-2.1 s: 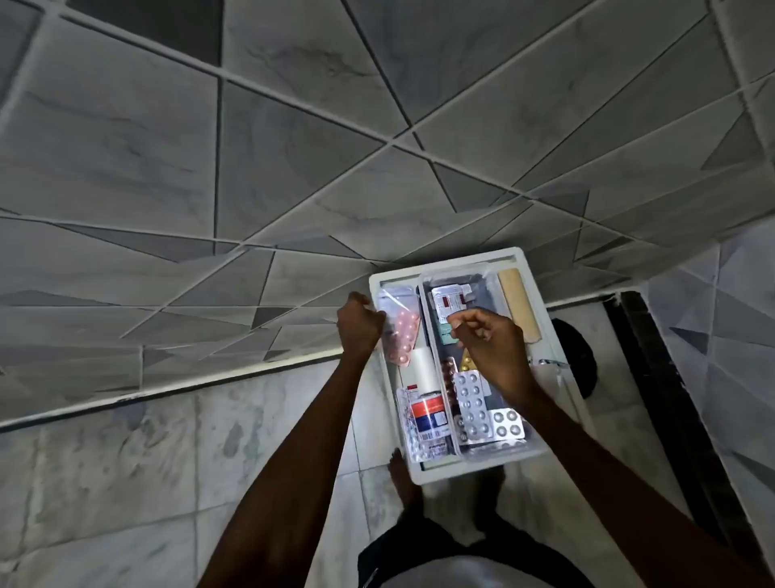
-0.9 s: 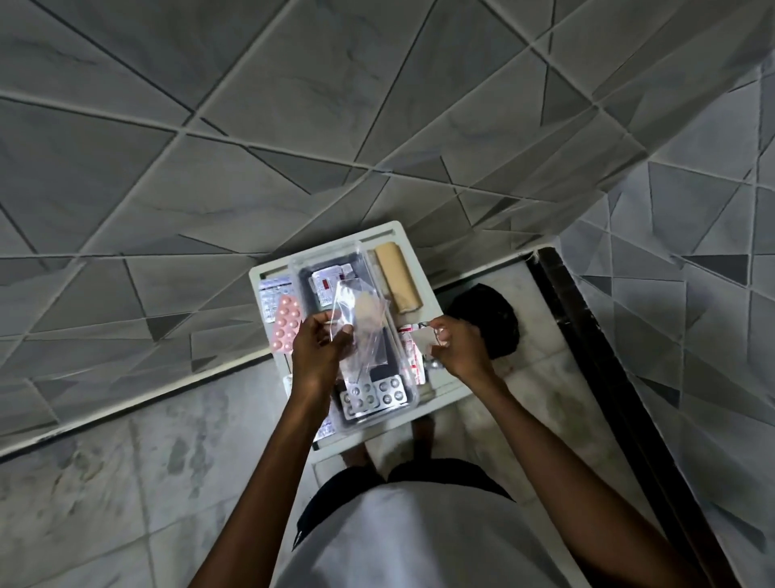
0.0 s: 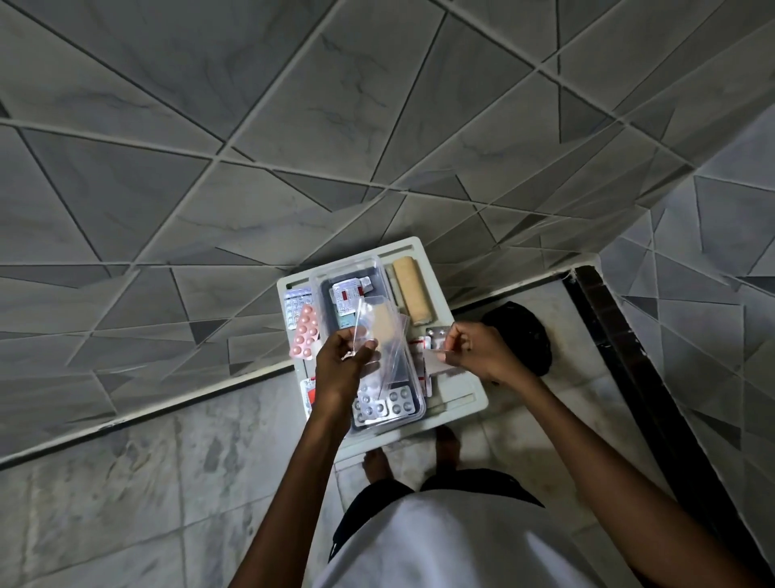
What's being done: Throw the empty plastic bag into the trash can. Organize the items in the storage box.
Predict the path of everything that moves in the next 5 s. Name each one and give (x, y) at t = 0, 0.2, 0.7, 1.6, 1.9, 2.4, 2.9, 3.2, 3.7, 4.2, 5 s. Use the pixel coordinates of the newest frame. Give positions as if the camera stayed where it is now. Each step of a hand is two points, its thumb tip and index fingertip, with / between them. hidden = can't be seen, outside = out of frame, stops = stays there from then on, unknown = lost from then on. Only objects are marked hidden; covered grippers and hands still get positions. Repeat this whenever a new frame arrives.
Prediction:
clear plastic bag: (379, 343) (417, 340) (533, 325) (504, 331) (516, 325) hidden hidden hidden hidden hidden hidden
small white wrapper: (437, 361) (459, 351) (549, 345) (521, 344) (522, 324) hidden hidden hidden hidden hidden hidden
pink pill blister pack: (304, 332) (304, 332) (304, 332) (304, 332) (304, 332) (304, 332) (304, 332) (306, 329) (310, 323) (309, 316) (321, 297)
silver blister pack with blue print: (298, 307) (298, 307) (298, 307) (298, 307) (298, 307) (298, 307) (298, 307) (298, 307) (298, 307) (300, 295) (366, 290)
left hand: (372, 342)/(367, 332) (408, 339)/(404, 327) (526, 320)/(519, 315) (504, 334)/(505, 332) (505, 336)/(508, 332) (578, 292)/(578, 291) (444, 298)/(446, 290) (328, 311)/(330, 305) (313, 324)/(284, 308) (312, 314)/(282, 308) (316, 296)/(316, 300)
right hand: (441, 358)/(448, 353) (462, 340)/(467, 337) (561, 336)/(564, 330) (528, 348)/(527, 347) (532, 339)/(530, 336) (601, 296)/(592, 292) (493, 298)/(484, 293) (403, 318)/(397, 311) (350, 318)/(343, 315) (355, 314)/(349, 312) (371, 286)/(374, 291)

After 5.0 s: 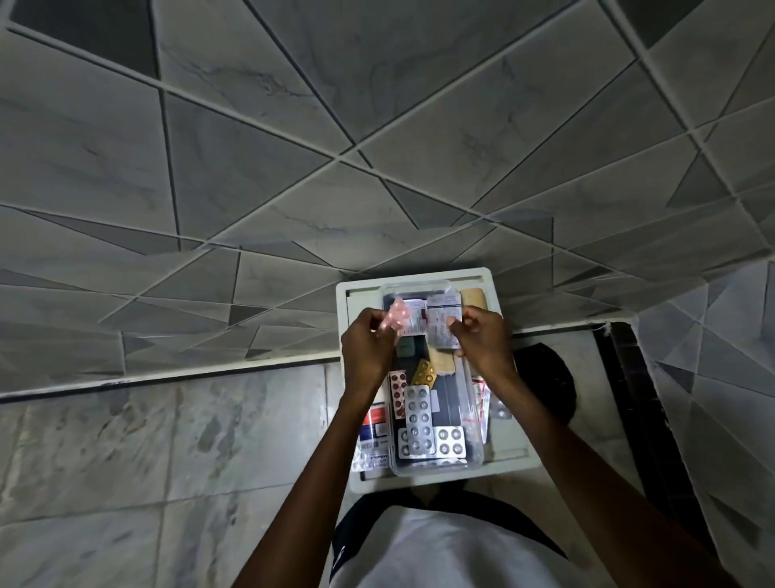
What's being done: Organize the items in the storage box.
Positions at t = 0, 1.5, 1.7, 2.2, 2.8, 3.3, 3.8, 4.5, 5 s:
silver blister pack with blue print: (443, 320) (426, 322) (426, 322) (426, 322) (426, 322) (426, 322) (426, 322) hidden hidden
tan bandage roll: (475, 301) (483, 313) (445, 345) (402, 343) (402, 345) (402, 352) stops
red and blue tape spool: (374, 423) (374, 423) (374, 423) (374, 423) (374, 423) (372, 420) (370, 422) (439, 321) (436, 309)
left hand: (395, 317)/(391, 321) (391, 336)/(379, 321) (391, 338)/(380, 326) (386, 341)/(381, 325) (386, 342)/(380, 328) (372, 437)/(355, 411) (374, 458)/(366, 416) (444, 339)/(426, 310) (432, 336)/(424, 296)
right hand: (450, 318)/(450, 323) (471, 328)/(490, 325) (435, 360)/(458, 334) (401, 349)/(413, 321) (412, 331)/(414, 314) (412, 407)/(407, 404) (451, 404)/(441, 401) (490, 380)/(478, 375) (478, 408)/(490, 382)

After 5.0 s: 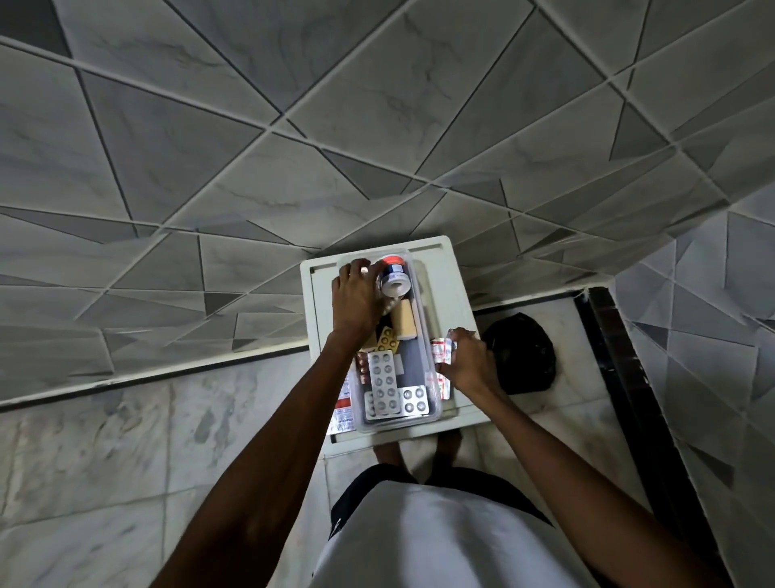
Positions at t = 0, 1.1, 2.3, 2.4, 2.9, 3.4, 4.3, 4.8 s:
narrow red and white medicine strip: (442, 366) (382, 330) stops
small silver blister pack: hidden (456, 351) (398, 343) (399, 342) (401, 341) hidden hidden hidden
white gauze roll: (338, 349) (338, 349) (338, 349) (338, 349) (353, 338) (370, 326) (408, 370) (408, 370)
large foil blister pack with red stripe: (343, 409) (343, 409) (343, 409) (336, 405) (335, 404) (320, 373) (379, 389) (378, 386)
left hand: (388, 302)/(379, 264) (349, 329)/(340, 316) (340, 389)/(323, 364) (340, 389)/(322, 364) (327, 385)/(317, 369) (303, 357)/(297, 342) (368, 366)/(347, 329) (356, 366)/(339, 336)
right hand: (437, 366)/(449, 342) (452, 345)/(475, 331) (408, 323)/(407, 314) (390, 327)/(388, 319) (343, 367)/(325, 333) (366, 357)/(367, 295) (426, 364)/(425, 337) (428, 372)/(421, 361)

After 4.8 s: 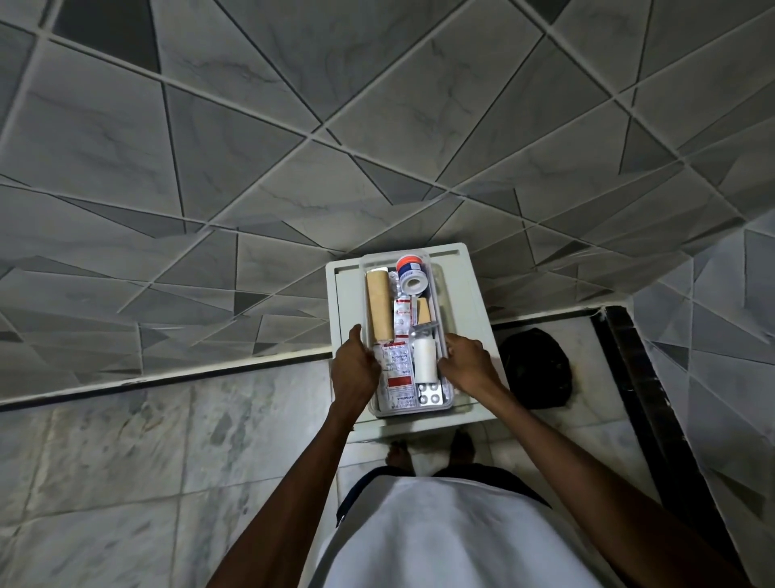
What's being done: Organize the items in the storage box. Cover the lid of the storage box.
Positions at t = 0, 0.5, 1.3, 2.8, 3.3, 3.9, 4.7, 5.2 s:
tan bandage roll: (380, 306) (356, 288) (373, 297) hidden hidden hidden hidden hidden
red and blue tape spool: (411, 275) (387, 253) (406, 264) hidden hidden hidden hidden hidden
narrow red and white medicine strip: (402, 315) (380, 299) (397, 308) hidden hidden hidden hidden hidden
white gauze roll: (425, 360) (405, 344) (421, 350) hidden hidden hidden hidden hidden
large foil blister pack with red stripe: (396, 375) (377, 361) (393, 366) hidden hidden hidden hidden hidden
clear plastic storage box: (404, 333) (382, 316) (400, 324) (415, 332) (415, 332) hidden hidden hidden
blue-gray patterned lid: hidden (413, 342) (472, 309) (423, 326) (417, 326) (413, 327) stops
left hand: (376, 354)/(361, 326) (344, 349)/(340, 319) (365, 354)/(356, 322) (389, 310)/(386, 309) (380, 311)/(371, 301) (389, 396)/(389, 366) (396, 401)/(379, 382) (394, 408)/(378, 394)
right hand: (444, 363)/(437, 354) (441, 350)/(448, 333) (490, 309)/(494, 316) (440, 332)/(458, 317) (434, 332)/(453, 317) (448, 378)/(454, 341) (445, 384)/(460, 375) (454, 390)/(464, 385)

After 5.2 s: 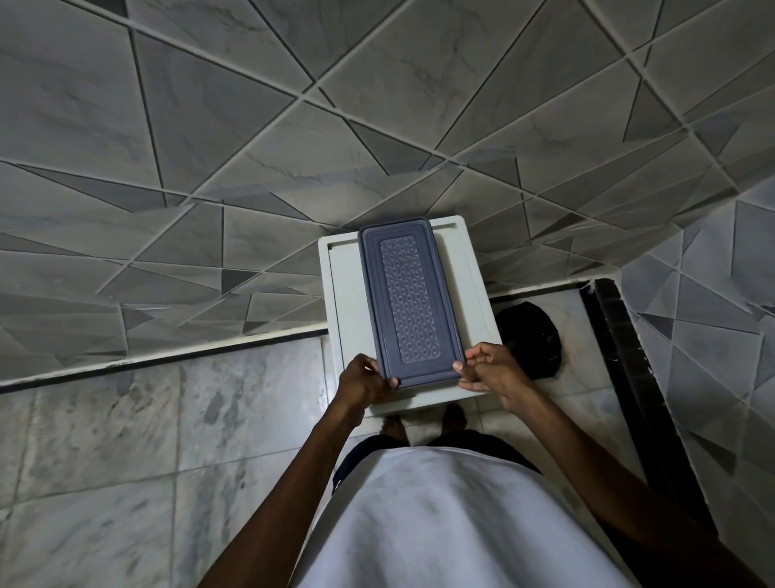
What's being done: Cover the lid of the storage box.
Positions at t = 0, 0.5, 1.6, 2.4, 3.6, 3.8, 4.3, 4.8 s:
left hand: (395, 386)/(379, 373) (390, 354)/(377, 354) (381, 308)/(370, 306) (391, 301)/(370, 288) (372, 278)/(365, 279) (371, 262)/(365, 260) (371, 258)/(364, 258) (375, 212)/(369, 223)
right hand: (455, 366)/(465, 361) (451, 340)/(459, 345) (440, 299)/(450, 301) (433, 275)/(443, 275) (431, 267)/(440, 267) (426, 253)/(438, 255) (426, 251)/(435, 247) (412, 213)/(416, 219)

